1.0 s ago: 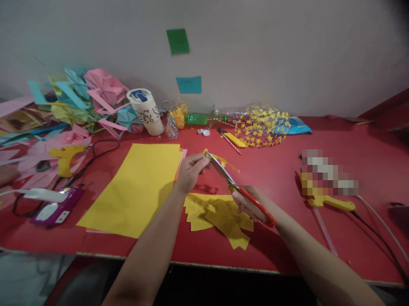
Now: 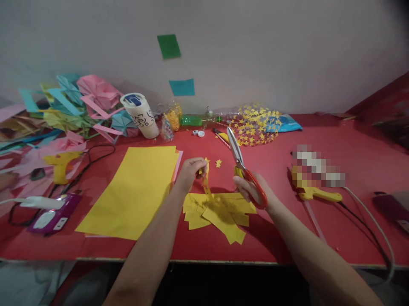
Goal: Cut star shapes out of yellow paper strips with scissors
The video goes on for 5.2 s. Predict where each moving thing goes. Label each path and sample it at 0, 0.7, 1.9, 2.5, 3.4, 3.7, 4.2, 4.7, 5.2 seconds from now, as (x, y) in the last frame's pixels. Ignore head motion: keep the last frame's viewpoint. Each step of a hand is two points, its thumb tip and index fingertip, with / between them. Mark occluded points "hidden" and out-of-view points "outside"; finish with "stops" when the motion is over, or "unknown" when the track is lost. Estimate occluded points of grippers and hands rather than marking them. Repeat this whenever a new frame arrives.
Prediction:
red-handled scissors: (243, 169) (233, 154) (241, 153) (239, 156) (244, 154) (237, 161) (232, 174) (229, 181) (229, 180)
yellow strip with star-shaped holes: (206, 180) (212, 179) (201, 147) stops
yellow paper strip with drawn stars: hidden hidden hidden (228, 198) (219, 172) (222, 177) (201, 171) stops
left hand: (208, 162)/(204, 172) (216, 163)/(212, 173) (198, 151)/(193, 141) (220, 209)/(221, 201) (219, 175)/(214, 176) (229, 179)/(227, 180) (206, 159)/(204, 166) stops
right hand: (228, 176)/(243, 186) (229, 165)/(229, 167) (241, 161)/(243, 162) (241, 163)/(243, 164) (233, 160)/(239, 167) (225, 169)/(234, 172) (221, 182)/(236, 185) (219, 188)/(237, 193) (219, 188)/(234, 195)

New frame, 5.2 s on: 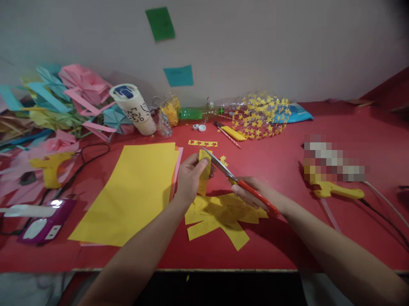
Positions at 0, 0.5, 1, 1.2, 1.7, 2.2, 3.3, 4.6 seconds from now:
yellow paper strip with drawn stars: (204, 173) (203, 173) (203, 173) (202, 174) (203, 174) (202, 173) (214, 176) (217, 176)
left hand: (209, 158)/(209, 163) (208, 159)/(209, 163) (207, 158)/(208, 166) (206, 158)/(208, 166) (206, 158)/(208, 165) (207, 158)/(208, 165) (205, 159)/(202, 168) (206, 158)/(204, 168)

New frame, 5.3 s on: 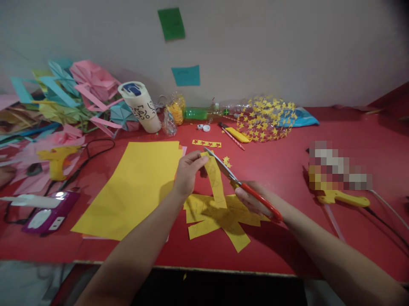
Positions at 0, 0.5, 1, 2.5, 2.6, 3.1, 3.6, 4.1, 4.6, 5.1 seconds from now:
red-handled scissors: (240, 183) (239, 180) (244, 173) (238, 183) (238, 183) (239, 182) (239, 183) (237, 182) (236, 184) (235, 186)
yellow paper strip with drawn stars: (215, 179) (200, 172) (209, 155) (179, 158) (179, 158) (178, 155) (178, 153) (179, 161) (193, 175) (194, 176)
left hand: (208, 157)/(205, 167) (204, 152)/(201, 155) (229, 163)/(228, 183) (203, 151)/(203, 162) (203, 151)/(203, 162) (203, 151)/(204, 162) (202, 151)/(204, 162) (201, 151)/(204, 163) (207, 155)/(209, 173) (207, 156)/(211, 173)
right hand: (227, 190)/(247, 198) (228, 187)/(246, 196) (240, 176)/(245, 196) (225, 192)/(245, 199) stops

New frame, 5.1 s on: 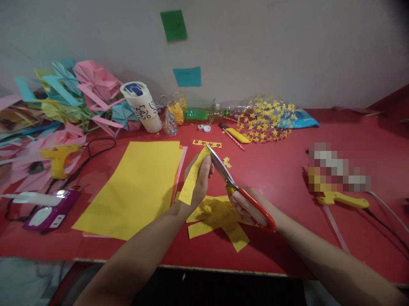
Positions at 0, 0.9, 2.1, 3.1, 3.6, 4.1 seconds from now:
yellow paper strip with drawn stars: (194, 175) (187, 170) (175, 138) (184, 134) stops
left hand: (208, 156)/(211, 173) (207, 152)/(208, 172) (202, 148)/(202, 161) (203, 154)/(201, 161) stops
right hand: (222, 194)/(236, 205) (223, 192)/(240, 203) (224, 192)/(243, 201) stops

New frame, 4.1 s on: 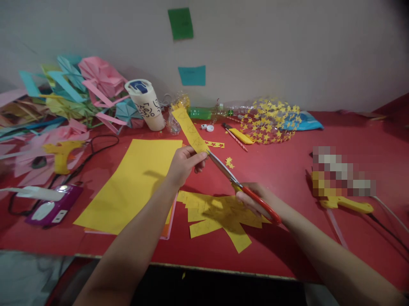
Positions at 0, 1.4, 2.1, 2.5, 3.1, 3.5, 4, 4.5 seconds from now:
yellow paper strip with drawn stars: (190, 131) (196, 129) (198, 132) (198, 132) (198, 132) (185, 137) (187, 143) (188, 145)
left hand: (208, 155)/(205, 159) (209, 155)/(204, 159) (207, 155)/(203, 160) (208, 155)/(203, 160) (207, 155)/(203, 160) (208, 155)/(206, 162) (211, 155)/(210, 165) (212, 154)/(212, 166)

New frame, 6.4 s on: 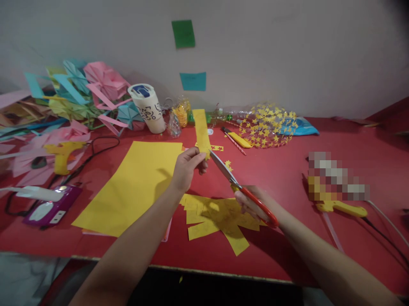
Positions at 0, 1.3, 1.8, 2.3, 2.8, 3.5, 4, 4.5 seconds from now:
yellow paper strip with drawn stars: (202, 133) (229, 138) (229, 138) (229, 139) (229, 140) (228, 140) (213, 132) (210, 133)

